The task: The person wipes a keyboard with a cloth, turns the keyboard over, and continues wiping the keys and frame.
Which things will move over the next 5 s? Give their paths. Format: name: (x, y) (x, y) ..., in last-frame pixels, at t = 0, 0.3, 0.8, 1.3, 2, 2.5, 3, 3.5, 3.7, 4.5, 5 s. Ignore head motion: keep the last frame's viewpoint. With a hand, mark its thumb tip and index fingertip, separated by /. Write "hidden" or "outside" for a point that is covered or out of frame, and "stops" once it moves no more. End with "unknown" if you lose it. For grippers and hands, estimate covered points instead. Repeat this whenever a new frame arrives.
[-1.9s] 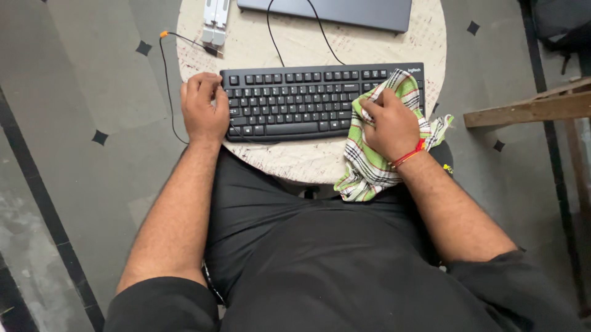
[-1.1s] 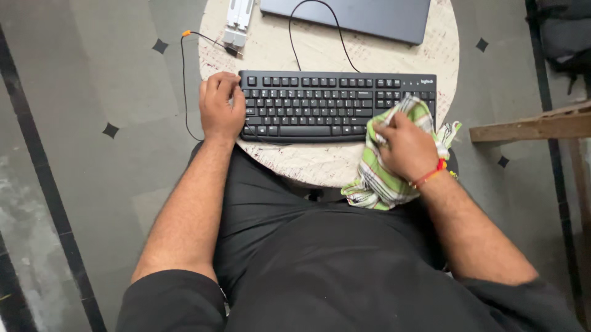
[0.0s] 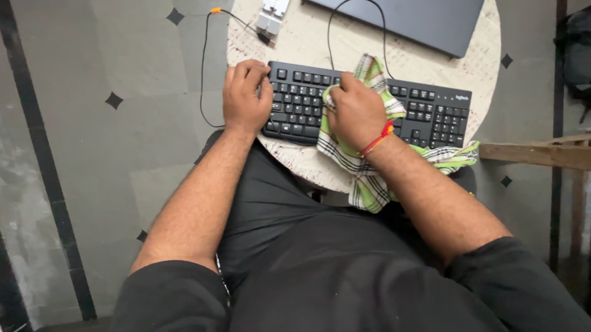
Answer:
green and white plaid cloth: (365, 138) (322, 129) (333, 132) (374, 140) (417, 151) (404, 148) (430, 153) (450, 158) (435, 156) (462, 159) (464, 163)
right hand: (331, 111)/(333, 100) (285, 103)/(281, 88) (300, 115)/(289, 97) (349, 124)/(340, 104) (406, 136)/(399, 116) (382, 133)/(380, 112) (407, 134)/(403, 114) (436, 141)/(433, 121) (428, 137)/(426, 117) (459, 137)/(459, 117) (471, 146)/(472, 122)

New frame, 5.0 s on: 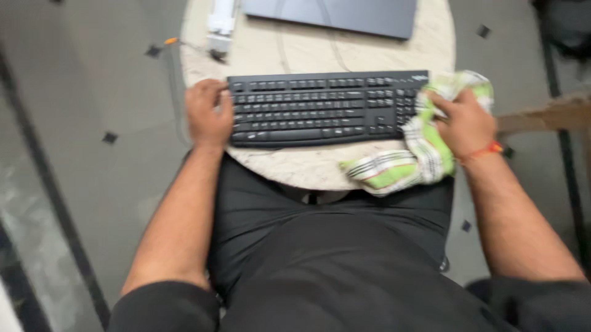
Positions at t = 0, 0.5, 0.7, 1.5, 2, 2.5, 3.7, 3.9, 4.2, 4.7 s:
green and white plaid cloth: (429, 138) (373, 133) (340, 128) (361, 89) (332, 72) (286, 99) (298, 103) (307, 104) (299, 105) (299, 105)
black Logitech keyboard: (330, 108) (333, 102) (330, 96) (311, 83) (310, 75) (308, 78) stops
left hand: (224, 94)/(224, 87) (225, 96)/(228, 80) (226, 98)/(227, 82) (252, 123)/(233, 95) (254, 118)/(232, 90) (256, 119)/(235, 92) (253, 120)/(231, 93) stops
right hand: (432, 121)/(427, 97) (366, 122)/(358, 100) (329, 120)/(312, 100) (377, 53)/(372, 39) (332, 39)/(331, 15) (254, 92)/(239, 79) (271, 101)/(249, 93) (282, 103)/(262, 94) (274, 101)/(257, 92) (274, 99)/(253, 92)

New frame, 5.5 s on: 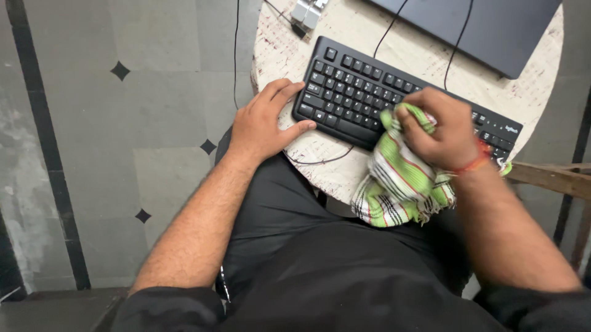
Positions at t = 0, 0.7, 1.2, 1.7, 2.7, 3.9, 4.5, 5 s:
green and white plaid cloth: (404, 171) (395, 166) (391, 162) (391, 165) (387, 167) (384, 168) (391, 177) (446, 210)
black Logitech keyboard: (405, 109) (403, 106) (405, 107) (410, 109) (410, 112) (420, 123) (413, 126) (415, 127)
left hand: (313, 128)/(300, 85) (313, 126)/(298, 82) (314, 126)/(300, 81) (324, 106)/(321, 71) (331, 98)/(342, 55) (336, 93)/(352, 51) (334, 97)/(352, 59) (337, 98)/(356, 61)
right hand: (392, 123)/(390, 113) (355, 130)/(357, 105) (359, 123)/(354, 95) (366, 126)/(357, 99) (354, 119)/(351, 102) (355, 121)/(352, 102) (372, 134)/(373, 119) (462, 171)/(474, 151)

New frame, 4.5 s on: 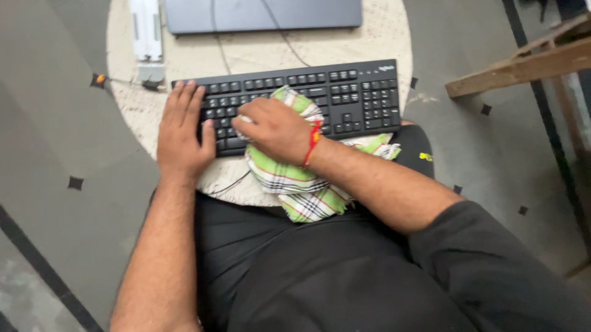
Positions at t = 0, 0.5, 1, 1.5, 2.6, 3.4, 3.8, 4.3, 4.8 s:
green and white plaid cloth: (291, 159) (351, 160) (327, 160) (308, 159) (301, 140) (305, 148) (320, 152) (323, 159) (342, 167)
black Logitech keyboard: (288, 108) (290, 108) (293, 109) (280, 105) (257, 104) (262, 106) (276, 108) (291, 112) (291, 116)
right hand: (252, 134)/(241, 123) (345, 121)/(337, 101) (298, 135)/(288, 120) (300, 116)/(297, 93) (278, 125)/(270, 113) (284, 131)/(272, 119) (299, 132)/(291, 115) (299, 127)/(289, 117) (331, 131)/(327, 120)

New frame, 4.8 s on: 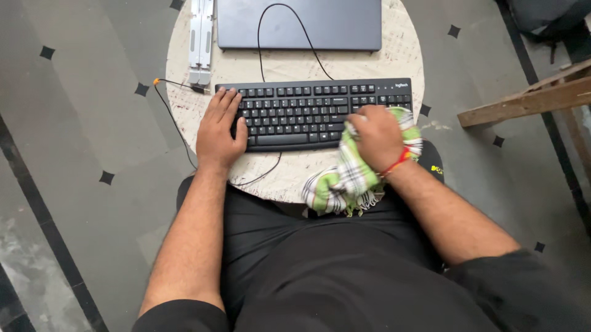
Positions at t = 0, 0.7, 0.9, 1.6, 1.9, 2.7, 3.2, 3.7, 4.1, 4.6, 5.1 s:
green and white plaid cloth: (360, 163) (356, 161) (361, 162) (368, 158) (387, 169) (372, 154) (382, 158) (382, 151) (374, 158) (381, 155) (383, 156)
right hand: (350, 130)/(347, 120) (346, 127)/(339, 116) (352, 128)/(345, 117) (380, 113)/(379, 103) (378, 135)/(378, 122) (362, 118)/(355, 108) (386, 112)/(388, 101) (373, 117)/(367, 107) (369, 122)/(362, 112) (380, 117)/(378, 106) (378, 117)/(375, 107)

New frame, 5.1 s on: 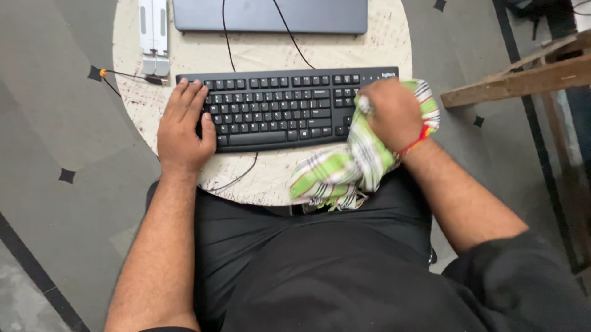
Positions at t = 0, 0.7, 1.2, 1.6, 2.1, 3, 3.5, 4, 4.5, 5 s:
green and white plaid cloth: (368, 149) (374, 147) (372, 149) (374, 143) (374, 141) (381, 142) (379, 141) (361, 143) (378, 148) (367, 151)
right hand: (363, 106)/(359, 97) (375, 105)/(373, 95) (371, 107)/(372, 96) (369, 99)/(368, 89) (374, 102)/(371, 90) (382, 91)/(383, 79) (385, 91)/(388, 82) (380, 99)/(377, 86) (389, 98)/(392, 86) (382, 107)/(382, 95)

